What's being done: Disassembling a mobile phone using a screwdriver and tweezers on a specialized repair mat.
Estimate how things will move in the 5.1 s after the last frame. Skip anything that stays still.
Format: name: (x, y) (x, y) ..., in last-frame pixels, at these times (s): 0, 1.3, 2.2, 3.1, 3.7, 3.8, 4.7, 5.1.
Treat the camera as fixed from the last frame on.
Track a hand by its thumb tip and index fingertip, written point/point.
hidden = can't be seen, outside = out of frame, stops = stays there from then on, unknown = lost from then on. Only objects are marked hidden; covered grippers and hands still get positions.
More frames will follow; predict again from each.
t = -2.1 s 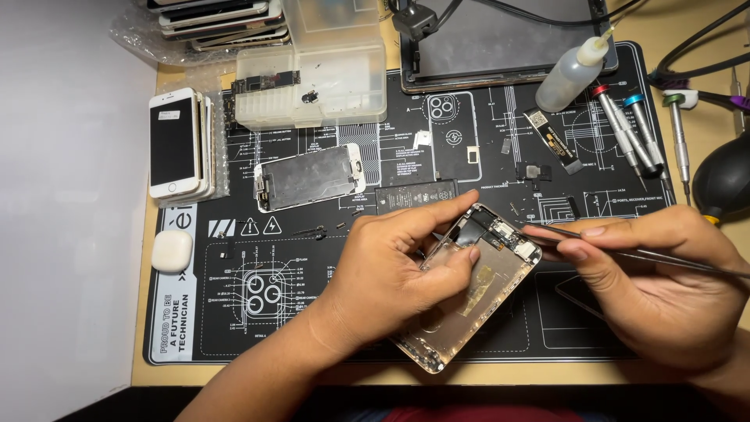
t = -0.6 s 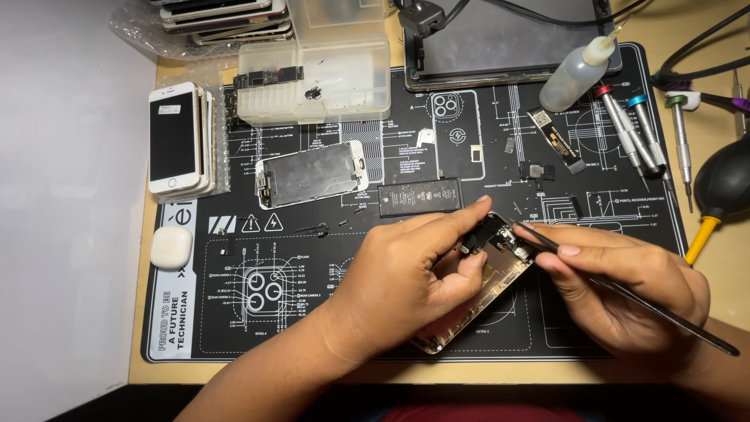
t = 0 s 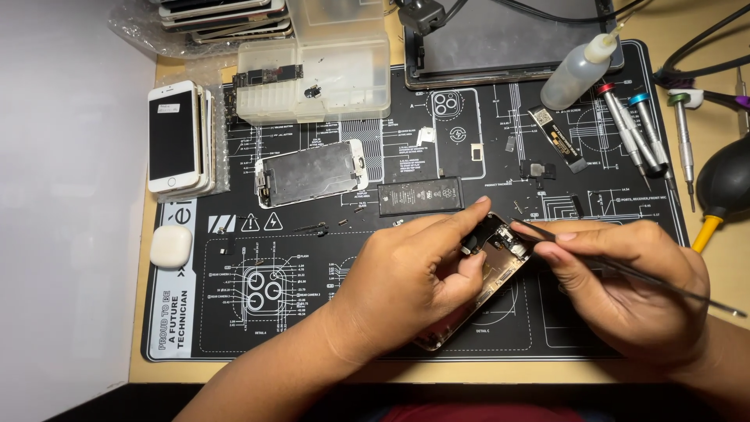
metal phone back housing: (469, 287) (468, 287) (467, 301) (463, 309) (460, 308) (460, 308) (456, 305) (448, 286)
black tweezers: (630, 271) (630, 238) (610, 207) (608, 233) (623, 256) (623, 267) (640, 260) (634, 272)
black flex cable assembly with white connector: (497, 238) (498, 244) (505, 260) (498, 273) (494, 271) (495, 271) (490, 266) (475, 233)
left hand: (475, 255)/(487, 200) (476, 261)/(490, 209) (476, 277)/(500, 221) (470, 293)/(499, 261) (468, 291)/(489, 260) (468, 290)/(489, 258) (463, 286)/(484, 254) (454, 260)/(465, 218)
right hand: (545, 253)/(556, 241) (554, 246)/(566, 234) (557, 236)/(563, 229) (554, 256)/(553, 249) (561, 275)/(569, 260) (556, 280)/(567, 262) (595, 257)/(585, 251) (555, 268)/(563, 258)

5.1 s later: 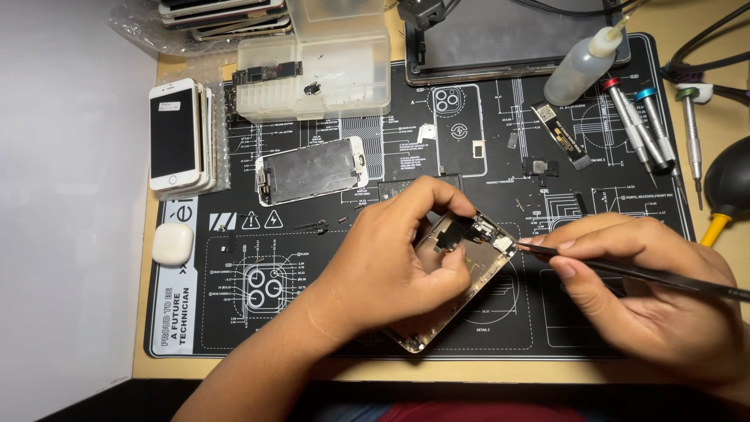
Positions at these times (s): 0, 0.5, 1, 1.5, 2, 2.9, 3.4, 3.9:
black tweezers: (639, 272) (634, 292) (637, 247) (626, 284) (634, 238) (641, 241) (645, 250) (645, 282)
right hand: (557, 267)/(566, 256) (538, 272)/(547, 259) (559, 257)/(562, 247) (536, 264)/(542, 245) (557, 252)/(547, 242) (558, 256)/(548, 246) (560, 263)/(550, 247) (563, 271)/(573, 252)

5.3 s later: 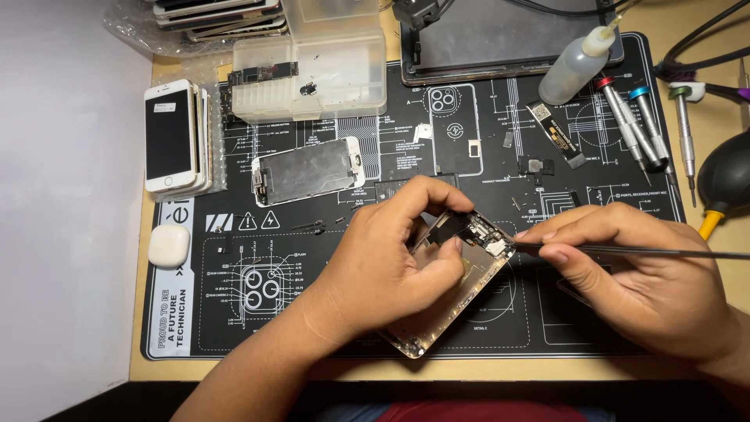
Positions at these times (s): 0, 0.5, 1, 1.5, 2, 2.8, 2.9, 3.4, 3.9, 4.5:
metal phone back housing: (446, 287) (445, 292) (444, 294) (440, 296) (431, 319) (421, 339) (420, 340) (422, 337) (434, 311) (440, 304)
black tweezers: (633, 251) (630, 269) (622, 287) (646, 278) (597, 351) (560, 393) (573, 391) (554, 394) (547, 378) (534, 385)
black flex cable assembly with white connector: (471, 231) (473, 237) (472, 238) (469, 240) (472, 269) (469, 294) (469, 293) (470, 291) (470, 269) (459, 257)
left hand: (450, 250)/(465, 215) (451, 253)/(463, 219) (453, 255)/(465, 221) (453, 255)/(463, 221) (449, 279)/(469, 250) (448, 312)/(477, 281) (449, 311)/(477, 280) (448, 307)/(475, 275) (454, 272)/(468, 253) (452, 259)/(453, 249)
right hand: (551, 255)/(546, 247) (542, 266)/(539, 255) (539, 275)/(534, 264) (642, 266)/(579, 265) (531, 306)/(515, 289) (511, 338)/(503, 322) (522, 339)/(503, 317) (512, 330)/(512, 323) (509, 323)/(522, 316) (502, 338)/(517, 328)

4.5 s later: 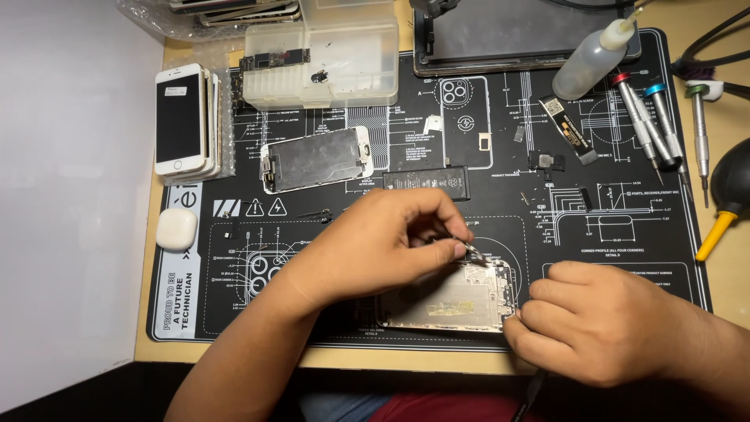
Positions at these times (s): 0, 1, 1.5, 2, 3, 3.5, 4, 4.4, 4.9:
metal phone back housing: (445, 297) (442, 298) (441, 296) (445, 322) (490, 315) (498, 329) (506, 334) (518, 334) (522, 334)
black tweezers: (537, 380) (531, 382) (548, 358) (559, 335) (553, 244) (548, 244) (544, 243) (551, 241) (558, 240)
black flex cable assembly with white connector: (466, 250) (398, 136) stops
left hand: (459, 252)/(460, 243) (392, 133)/(387, 107) (495, 283)/(512, 269) (495, 271)/(504, 272) (488, 228)/(490, 226) (475, 240)/(480, 239) (475, 246)/(478, 237) (477, 243)/(483, 240) (481, 226)/(486, 242)
right hand: (507, 332)/(522, 323) (504, 338)/(518, 327) (517, 288)/(526, 291) (522, 269)/(519, 271) (505, 268)/(532, 292) (506, 268)/(522, 285) (508, 268)/(531, 283) (515, 268)/(537, 284) (520, 265)/(542, 282)

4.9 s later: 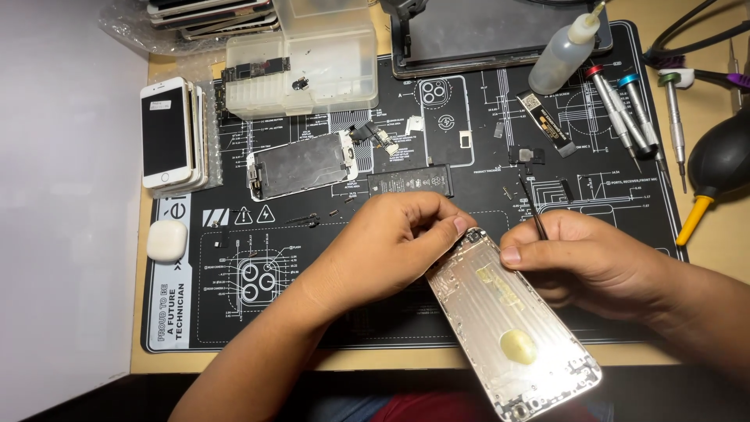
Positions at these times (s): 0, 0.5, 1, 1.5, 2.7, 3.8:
metal phone back housing: (510, 327) (492, 321) (470, 319) (458, 319) (467, 346) (471, 347)
black tweezers: (541, 232) (538, 234) (565, 187) (619, 220) (562, 306) (533, 327)
left hand: (464, 222)/(470, 238) (464, 219)/(479, 220) (453, 213)/(473, 215) (442, 213)/(467, 222) (456, 245)/(480, 261) (457, 252)/(480, 268)
right hand: (506, 259)/(528, 275) (503, 259)/(525, 276) (575, 213)/(585, 186) (594, 234)/(567, 212) (544, 310)/(512, 289) (516, 326)/(495, 298)

